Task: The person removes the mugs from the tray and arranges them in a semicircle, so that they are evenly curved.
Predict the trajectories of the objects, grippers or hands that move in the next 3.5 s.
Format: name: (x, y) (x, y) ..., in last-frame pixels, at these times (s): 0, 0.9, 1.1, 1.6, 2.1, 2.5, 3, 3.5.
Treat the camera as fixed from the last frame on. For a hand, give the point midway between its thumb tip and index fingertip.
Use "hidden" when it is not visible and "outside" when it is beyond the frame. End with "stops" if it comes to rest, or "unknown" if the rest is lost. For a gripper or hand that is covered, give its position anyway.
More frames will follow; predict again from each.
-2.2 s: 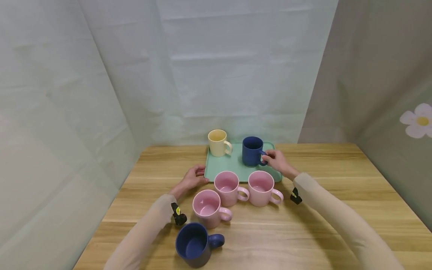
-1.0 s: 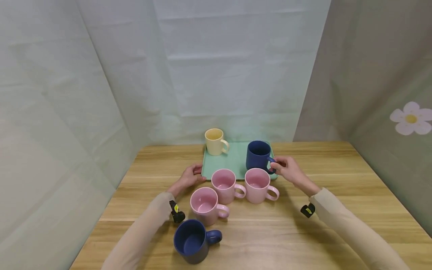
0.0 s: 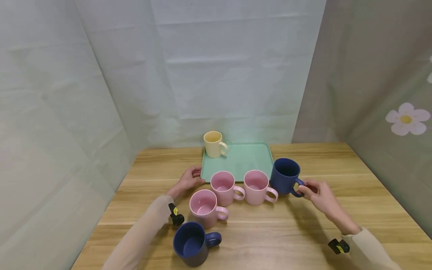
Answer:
dark blue mug: (285, 176) (296, 205) (293, 208) (288, 209) stops
right hand: (292, 187) (304, 220) (302, 226) (299, 226) (303, 215) (293, 192) (268, 174) (246, 154)

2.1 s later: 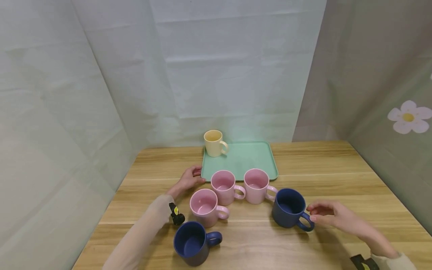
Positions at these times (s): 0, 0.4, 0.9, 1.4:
right hand: (303, 214) (293, 191) (269, 172) (246, 153)

